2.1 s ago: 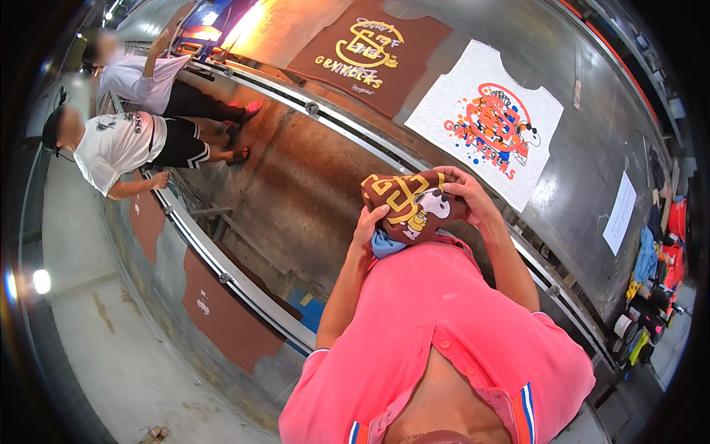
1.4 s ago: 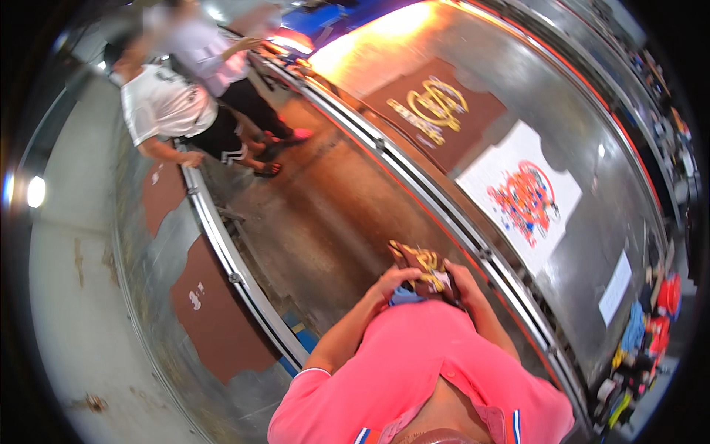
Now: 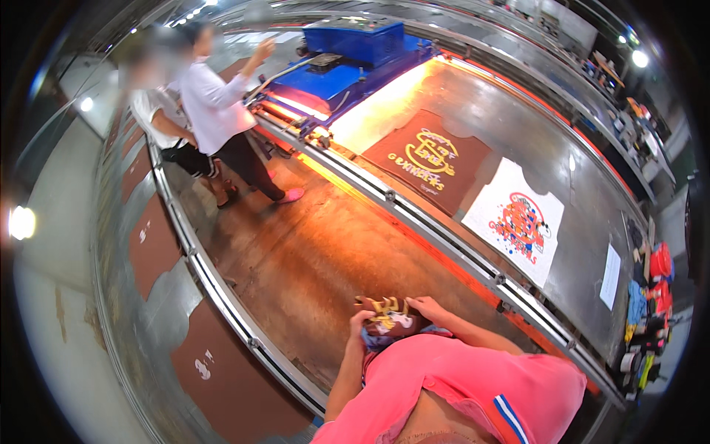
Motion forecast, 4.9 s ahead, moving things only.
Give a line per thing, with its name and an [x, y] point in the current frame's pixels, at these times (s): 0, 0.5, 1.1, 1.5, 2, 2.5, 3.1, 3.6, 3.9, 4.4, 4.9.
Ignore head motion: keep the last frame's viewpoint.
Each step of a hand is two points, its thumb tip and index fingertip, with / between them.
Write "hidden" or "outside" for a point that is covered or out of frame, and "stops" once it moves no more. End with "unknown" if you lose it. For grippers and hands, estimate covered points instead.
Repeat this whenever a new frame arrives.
bundle of brown and blue printed fabric: [388, 321] [323, 314] [297, 286] [275, 245] [267, 196] [279, 156] [389, 244] [393, 408] hidden hidden hidden
blue rail-mounted flash dryer: [338, 69] [338, 69] [345, 66] [339, 78] [340, 81] [372, 73] stops
left hand: [370, 315]/[381, 308] [313, 309]/[320, 304] [305, 271]/[306, 273] [283, 238]/[284, 240] [269, 199]/[270, 201] [273, 184]/[283, 187] [392, 227]/[400, 244] [405, 274]/[394, 288] [383, 235]/[382, 248] [349, 233]/[349, 241] [290, 166]/[292, 167]
right hand: [406, 301]/[408, 311] [375, 174]/[376, 186] [354, 22]/[367, 25] [367, 26]/[380, 29] [361, 7]/[369, 10] [280, 146]/[279, 149] [372, 248]/[396, 250] [353, 412]/[354, 403] [459, 351]/[453, 348] [414, 411]/[412, 408] [356, 357]/[360, 361]

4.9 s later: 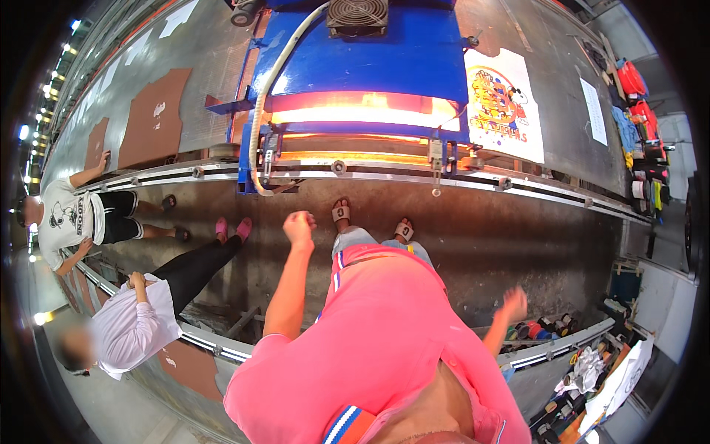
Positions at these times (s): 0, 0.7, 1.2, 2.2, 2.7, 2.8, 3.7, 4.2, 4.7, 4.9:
blue rail-mounted flash dryer: [361, 50] [349, 55] [332, 52] [354, 52] [324, 54] [324, 53] [360, 55] [337, 55] [314, 54] [318, 54]
left hand: [305, 213]/[308, 213] [281, 174]/[269, 168] [277, 166]/[259, 161] [280, 174]/[270, 168] [270, 163]/[256, 160] [266, 164]/[251, 161] [289, 168]/[278, 158] [268, 160]/[256, 154] [253, 161]/[238, 159] [257, 161]/[236, 156]
right hand: [517, 292]/[517, 291] [449, 178]/[452, 180] [425, 180]/[429, 178] [426, 177]/[432, 176] [415, 179]/[421, 178] [412, 180]/[419, 178] [426, 180]/[434, 177] [415, 180]/[420, 176] [407, 185]/[409, 182] [405, 184]/[407, 181]

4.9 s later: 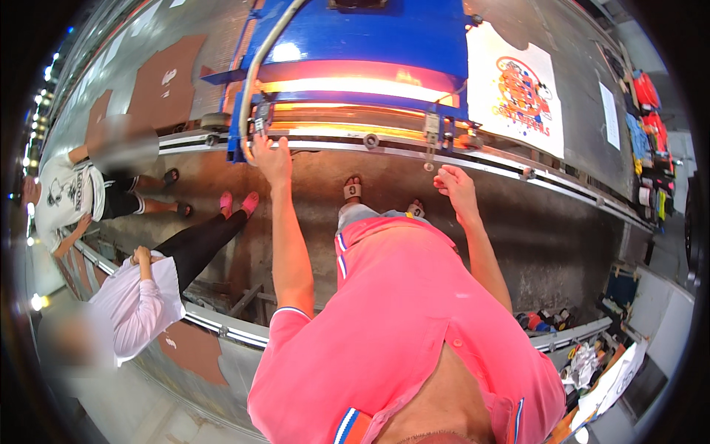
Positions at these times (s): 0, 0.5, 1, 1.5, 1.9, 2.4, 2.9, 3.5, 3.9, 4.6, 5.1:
blue rail-mounted flash dryer: [359, 31] [368, 24] [385, 21] [372, 17] [366, 18] [367, 16] [361, 16] [372, 14] stops
left hand: [284, 138]/[260, 132] [308, 142]/[290, 132] [316, 142]/[298, 135] [314, 136]/[299, 131] [298, 136]/[280, 132] [297, 135]/[270, 131] [298, 133]/[266, 131] [316, 159]/[301, 154] [298, 158]/[287, 154] [296, 149]/[278, 144] [285, 132]/[260, 126]
right hand: [441, 170]/[440, 168] [447, 159]/[450, 156] [460, 153]/[462, 156] [453, 156]/[454, 158] [449, 157]/[448, 161] [443, 165]/[441, 165] unknown

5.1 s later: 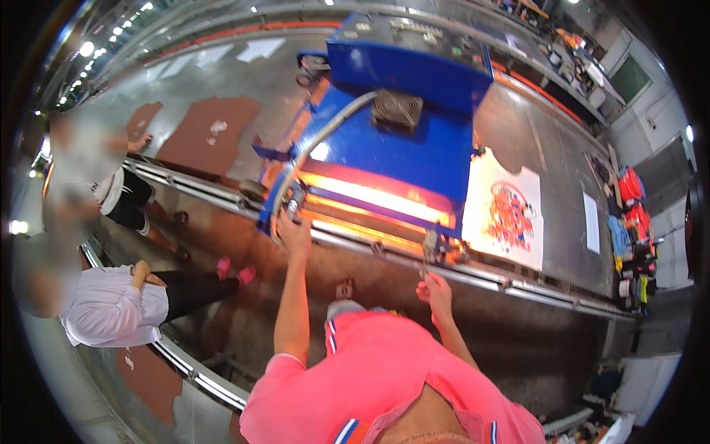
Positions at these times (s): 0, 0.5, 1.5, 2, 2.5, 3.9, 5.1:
blue rail-mounted flash dryer: [390, 139] [382, 137] [374, 134] [374, 137] stops
left hand: [301, 217]/[282, 205] [295, 220]/[274, 211] [292, 239]/[286, 235] [296, 221]/[280, 215] [302, 213]/[282, 207] [286, 250]/[286, 248] [280, 226]/[274, 220]
right hand: [427, 276]/[426, 275] [421, 277]/[420, 275] [414, 257]/[418, 260] [420, 257]/[421, 261] [434, 261]/[428, 268] [413, 267]/[419, 264] [414, 266]/[419, 265]

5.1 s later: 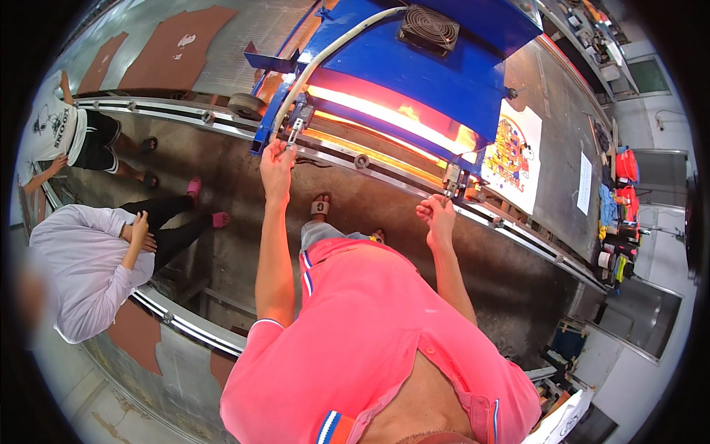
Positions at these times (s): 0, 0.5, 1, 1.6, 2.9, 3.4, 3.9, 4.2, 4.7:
blue rail-mounted flash dryer: [413, 67] [411, 57] [414, 55] [415, 52] [414, 59] [411, 56] [419, 59] stops
left hand: [292, 147]/[280, 140] [307, 145]/[286, 139] [298, 148]/[272, 140] [306, 154]/[305, 152] [314, 146]/[283, 137] [317, 148]/[286, 138] [301, 156]/[292, 152] stops

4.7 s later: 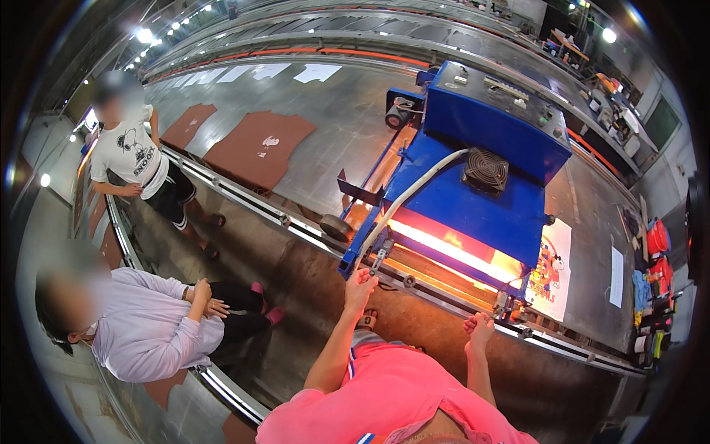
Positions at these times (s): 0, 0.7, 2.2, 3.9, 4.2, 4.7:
left hand: [376, 277]/[369, 270] [379, 265]/[363, 256] [379, 294]/[375, 290] [387, 264]/[373, 258] [387, 263]/[366, 254] [378, 259]/[357, 250]

